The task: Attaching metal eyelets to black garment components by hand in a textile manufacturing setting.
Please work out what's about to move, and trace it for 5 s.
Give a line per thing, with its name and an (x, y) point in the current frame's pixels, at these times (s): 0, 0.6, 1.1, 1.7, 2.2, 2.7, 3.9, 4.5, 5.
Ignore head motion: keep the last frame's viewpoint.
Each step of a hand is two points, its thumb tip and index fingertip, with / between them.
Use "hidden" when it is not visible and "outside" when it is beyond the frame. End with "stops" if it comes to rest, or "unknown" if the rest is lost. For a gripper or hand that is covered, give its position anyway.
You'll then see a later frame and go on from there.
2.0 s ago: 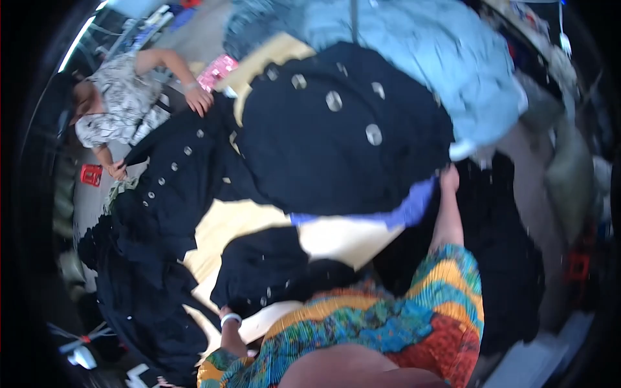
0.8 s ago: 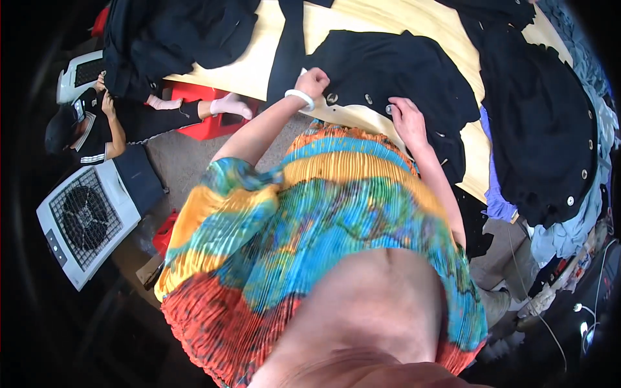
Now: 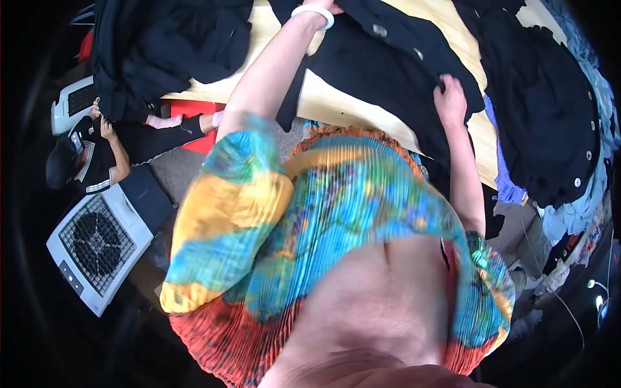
black buttoned cardigan: (393, 63) (402, 76) (398, 83) (405, 81) (400, 80) (412, 84) (423, 84) (427, 81) (407, 72)
left hand: outside (349, 50)/(340, 53) (344, 50)/(337, 50) (356, 71)/(347, 71) (355, 76)/(349, 76) (349, 83)/(339, 79) (350, 85)/(348, 77) (356, 15)/(358, 10) (329, 3)/outside
right hand: (441, 88)/(443, 78) (319, 79)/(323, 59) (310, 125)/(311, 120) (367, 80)/(368, 74) (361, 87)/(358, 86) (352, 83)/(352, 80) (362, 91)/(361, 90) (388, 108)/(394, 96) (406, 127)/(423, 121)

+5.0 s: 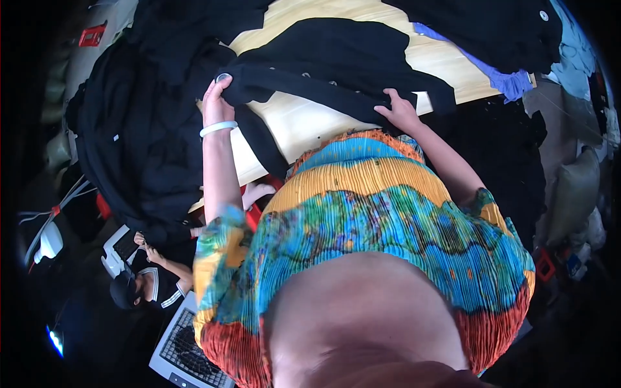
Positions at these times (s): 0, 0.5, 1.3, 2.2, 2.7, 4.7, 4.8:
black buttoned cardigan: (330, 68) (304, 85) (338, 78) (348, 74) (349, 73) (343, 78) (343, 78)
left hand: (227, 77)/(228, 72) (220, 132)/(217, 115) (285, 105)/(274, 111) (318, 94)/(312, 92) (323, 105)/(318, 89) (326, 79)/(313, 68) (326, 79)/(313, 69)
right hand: (377, 108)/(387, 91) (419, 57)/(420, 49) (329, 100)/(327, 96) (329, 104)/(324, 99) (330, 96)/(328, 90) (338, 93)/(336, 89) (339, 93)/(336, 88)

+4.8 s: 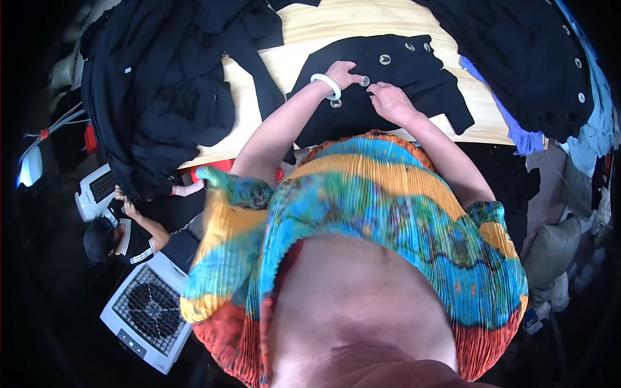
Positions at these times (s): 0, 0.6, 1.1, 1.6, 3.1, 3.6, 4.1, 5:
left hand: (363, 79)/(352, 64) (365, 78)/(355, 65) (368, 81)/(361, 69) (367, 86)/(364, 78) (358, 83)/(363, 71) (349, 85)/(353, 70) (386, 66)/(378, 54) (380, 76)/(384, 66)
right hand: (373, 97)/(371, 91) (372, 91)/(370, 83) (375, 87)/(376, 79) (377, 85)/(378, 84) (377, 84)/(376, 81) (385, 91)/(386, 81) (392, 78)/(390, 71) (391, 80)/(392, 79)

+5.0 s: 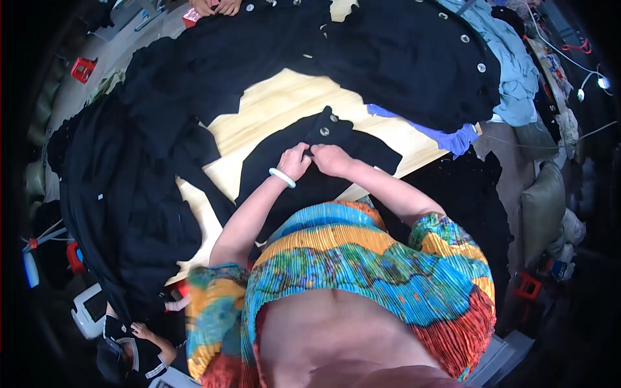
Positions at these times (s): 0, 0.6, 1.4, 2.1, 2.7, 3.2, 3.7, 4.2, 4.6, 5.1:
black buttoned cardigan: (315, 165) (308, 172) (316, 164) (306, 163) (306, 166) (315, 162) (318, 179) (319, 178) (313, 178) (313, 177)
left hand: (307, 155)/(308, 145) (304, 151)/(308, 139) (324, 134)/(314, 129) (326, 144)/(321, 131) (317, 146)/(319, 137) (316, 146)/(316, 137) (334, 155)/(318, 147) (336, 155)/(325, 148) (337, 161)/(329, 149) (330, 142)/(329, 143)
right hand: (317, 155)/(317, 153) (316, 154)/(315, 146) (330, 143)/(327, 136) (332, 142)/(334, 136) (331, 143)/(327, 140) (333, 142)/(333, 137) (349, 154)/(344, 153) (348, 161)/(344, 158) (352, 163)/(347, 160) (345, 148)/(341, 145)

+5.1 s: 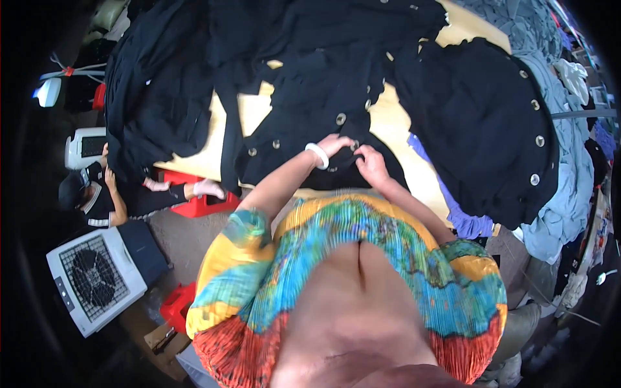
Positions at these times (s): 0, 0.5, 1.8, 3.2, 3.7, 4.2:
black buttoned cardigan: (318, 163) (319, 160) (316, 164) (302, 213) (294, 276) (280, 319)
black buttoned cardigan: (322, 97) (322, 97) (322, 97) (339, 119) (346, 148) (324, 209)
left hand: (353, 144)/(353, 144) (353, 149)/(349, 146) (333, 133)/(339, 139) (294, 133)/(301, 110) (298, 122)/(306, 119) (321, 200)/(322, 203)
right hand: (362, 158)/(360, 153) (358, 157)/(360, 146) (353, 133)/(356, 124) (300, 203)/(328, 200) (297, 270)/(305, 266) (273, 323)/(280, 320)

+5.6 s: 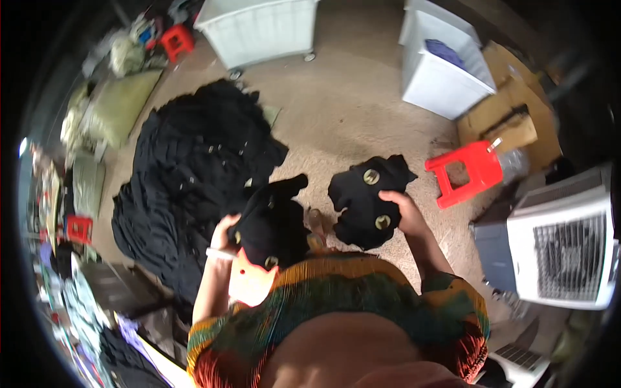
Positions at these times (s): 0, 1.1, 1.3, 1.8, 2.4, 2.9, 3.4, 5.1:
black buttoned cardigan: (369, 201) (329, 41) (316, 27) outside hidden hidden hidden hidden
black buttoned cardigan: (270, 225) (287, 83) (277, 55) outside hidden hidden hidden hidden
large white wheeled bin: (260, 31) (260, 31) (260, 31) (260, 31) (275, 24) (280, 27) (283, 24) (296, 70)
left hand: (237, 214)/(250, 212) (262, 85)/(267, 84) (251, 55)/(255, 55) outside (294, 86)/(291, 95) (294, 71)/(295, 77) (313, 104)/(314, 109) (385, 179)/(387, 180)
right hand: (384, 192)/(373, 183) (335, 35)/(323, 43) (321, 17)/(314, 23) outside (291, 12)/(287, 6) (330, 9)/(326, 6) (327, 16)/(325, 13) (333, 72)/(323, 71)

